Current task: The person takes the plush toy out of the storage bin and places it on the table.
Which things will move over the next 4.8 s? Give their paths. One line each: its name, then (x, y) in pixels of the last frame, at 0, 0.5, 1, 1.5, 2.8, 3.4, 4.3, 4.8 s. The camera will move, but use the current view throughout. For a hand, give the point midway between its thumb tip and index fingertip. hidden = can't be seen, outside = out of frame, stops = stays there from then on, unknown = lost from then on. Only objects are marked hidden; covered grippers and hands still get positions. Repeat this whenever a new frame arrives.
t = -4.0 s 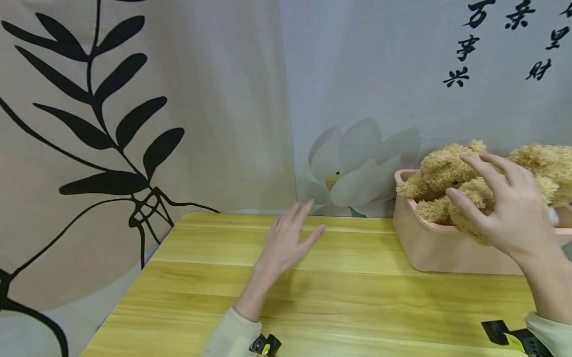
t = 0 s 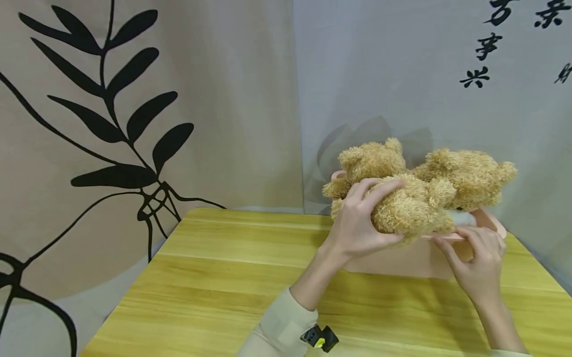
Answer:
tan teddy bear: (402, 207) (397, 186) (369, 163) (331, 149) (283, 192) (282, 203) stops
left hand: (398, 210) (391, 188) (352, 164) (303, 146) (272, 164) (273, 174) (275, 186) (279, 179)

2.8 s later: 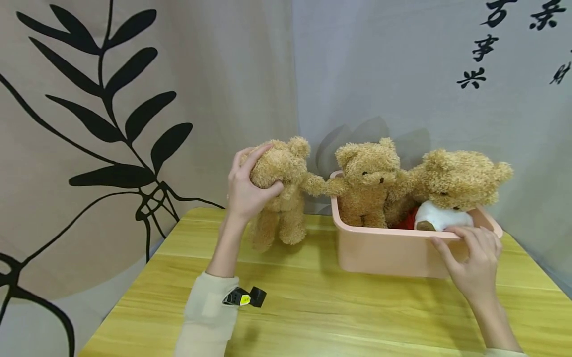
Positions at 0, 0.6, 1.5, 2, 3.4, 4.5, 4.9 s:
tan teddy bear: (282, 191) (281, 203) (283, 208) (284, 206) (282, 210) (278, 207) (278, 207)
left hand: (270, 164) (271, 174) (273, 186) (277, 179) (296, 165) (363, 155) (371, 164)

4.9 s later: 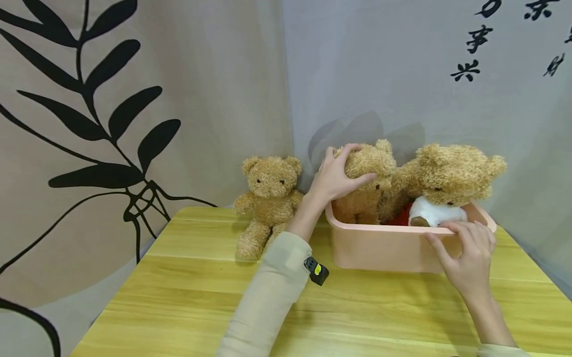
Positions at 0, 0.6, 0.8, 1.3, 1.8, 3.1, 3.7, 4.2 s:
tan teddy bear: (364, 185) (368, 189) (371, 188) (368, 172) (363, 152) (236, 111) (191, 145) (188, 175)
left hand: (364, 160) (366, 173) (369, 174) (358, 154) (348, 140) (220, 106) (180, 132) (179, 155)

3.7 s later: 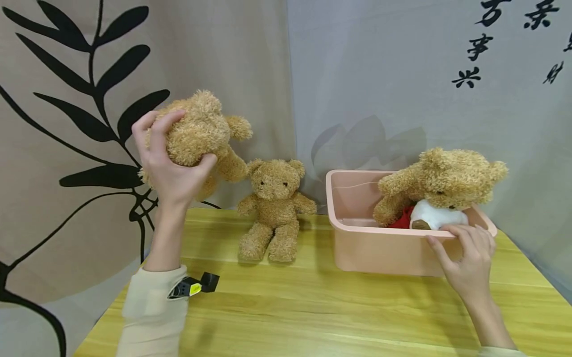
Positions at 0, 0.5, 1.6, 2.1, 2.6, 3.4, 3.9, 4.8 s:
tan teddy bear: (199, 146) (194, 175) (198, 214) (202, 210) (204, 209) (207, 207) stops
left hand: (190, 132) (187, 156) (198, 189) (205, 185) (207, 179) (209, 175) (206, 174) (226, 163)

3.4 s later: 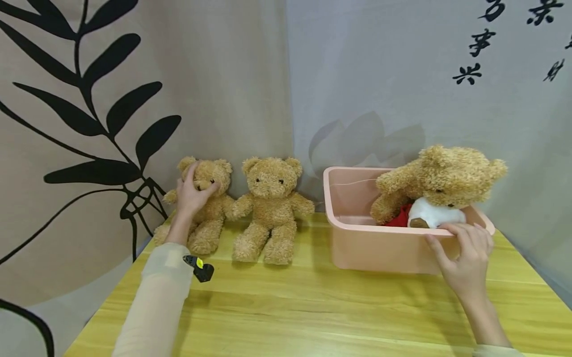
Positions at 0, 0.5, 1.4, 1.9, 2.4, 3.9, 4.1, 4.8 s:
left hand: (203, 172) (200, 171) (221, 160) (262, 155) (310, 167) (420, 158) (432, 156) (425, 160)

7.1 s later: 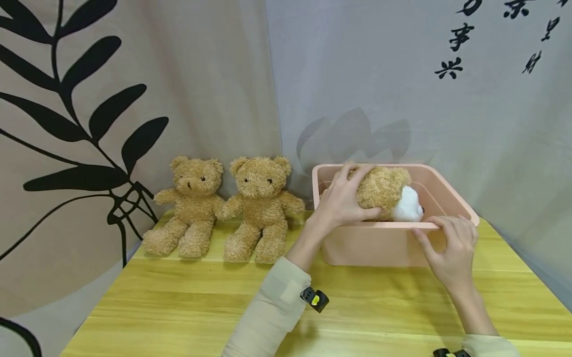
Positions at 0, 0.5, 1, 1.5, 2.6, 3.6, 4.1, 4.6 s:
tan teddy bear: (373, 193) (369, 190) (367, 173) (353, 146) (259, 143) (189, 170) (181, 189) (169, 233)
left hand: (374, 187) (370, 186) (358, 173) (338, 149) (222, 136) (145, 142) (142, 151) (158, 183)

